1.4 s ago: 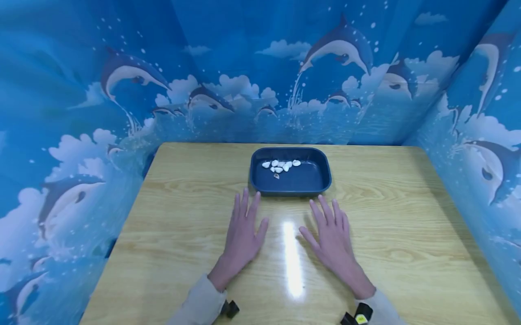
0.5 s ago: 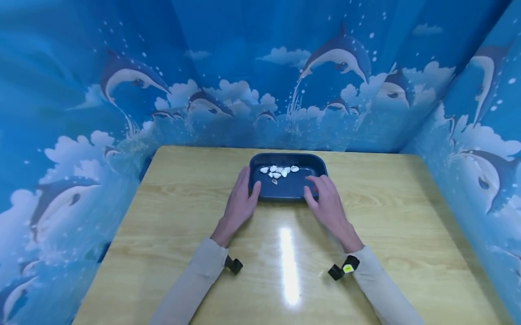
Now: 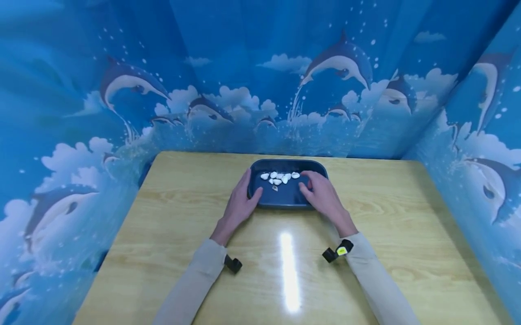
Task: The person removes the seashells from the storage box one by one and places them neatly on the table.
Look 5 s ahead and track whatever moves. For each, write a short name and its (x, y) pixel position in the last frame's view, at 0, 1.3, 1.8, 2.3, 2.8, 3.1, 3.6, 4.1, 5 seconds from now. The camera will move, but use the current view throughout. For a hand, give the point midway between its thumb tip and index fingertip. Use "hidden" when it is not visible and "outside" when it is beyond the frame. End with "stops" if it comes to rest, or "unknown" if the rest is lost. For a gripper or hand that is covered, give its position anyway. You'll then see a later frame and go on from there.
white seashell: (285, 180) (284, 182) (292, 187) (291, 186) (291, 188) stops
right hand: (299, 178) (290, 185) (291, 187) (289, 186) (289, 188) stops

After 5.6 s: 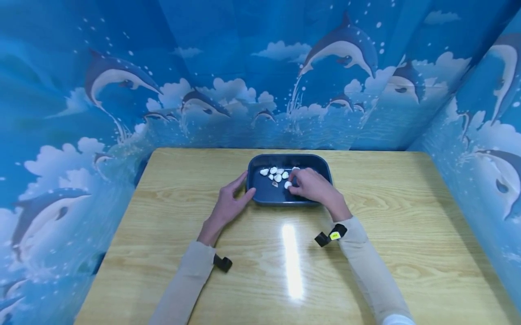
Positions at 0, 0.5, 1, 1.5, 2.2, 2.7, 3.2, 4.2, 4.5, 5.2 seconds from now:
white seashell: (287, 185) (278, 192) (267, 216) (263, 229) stops
right hand: (287, 186) (277, 194) (267, 218) (262, 230) (265, 229) (264, 229) (264, 226) (291, 186) (292, 182) (294, 172)

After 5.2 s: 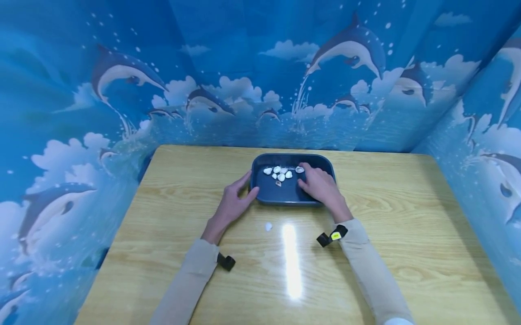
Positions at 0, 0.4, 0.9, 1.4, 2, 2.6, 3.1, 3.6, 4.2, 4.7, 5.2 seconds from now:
white seashell: (300, 169) (299, 170) (297, 178) (296, 180) (296, 183) stops
right hand: (298, 172) (300, 172) (297, 178) (293, 180) (297, 186) (299, 184) (296, 182) (299, 187) stops

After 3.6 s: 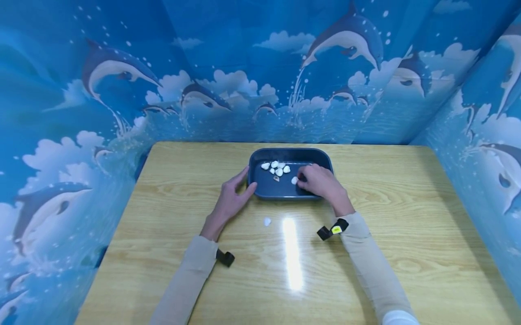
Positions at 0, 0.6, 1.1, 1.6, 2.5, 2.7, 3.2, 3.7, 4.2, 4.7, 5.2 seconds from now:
white seashell: (294, 181) (294, 182) (294, 181) (295, 182) (291, 178) (291, 178) (287, 190) (280, 217) (279, 221) stops
right hand: (297, 182) (293, 182) (292, 182) (293, 182) (291, 178) (291, 178) (287, 191) (280, 218) (277, 222) (277, 223) (275, 212)

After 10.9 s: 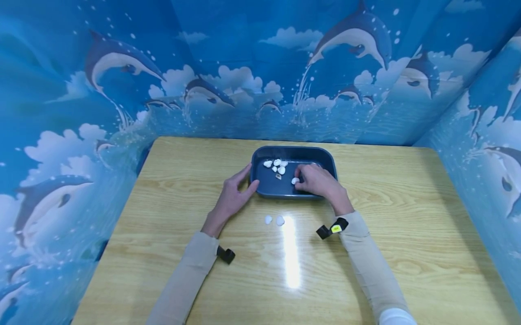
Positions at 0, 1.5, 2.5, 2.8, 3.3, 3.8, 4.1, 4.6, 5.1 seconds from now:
white seashell: (295, 181) (256, 222) stops
right hand: (293, 182) (254, 223) (256, 220) (265, 202) (282, 180) stops

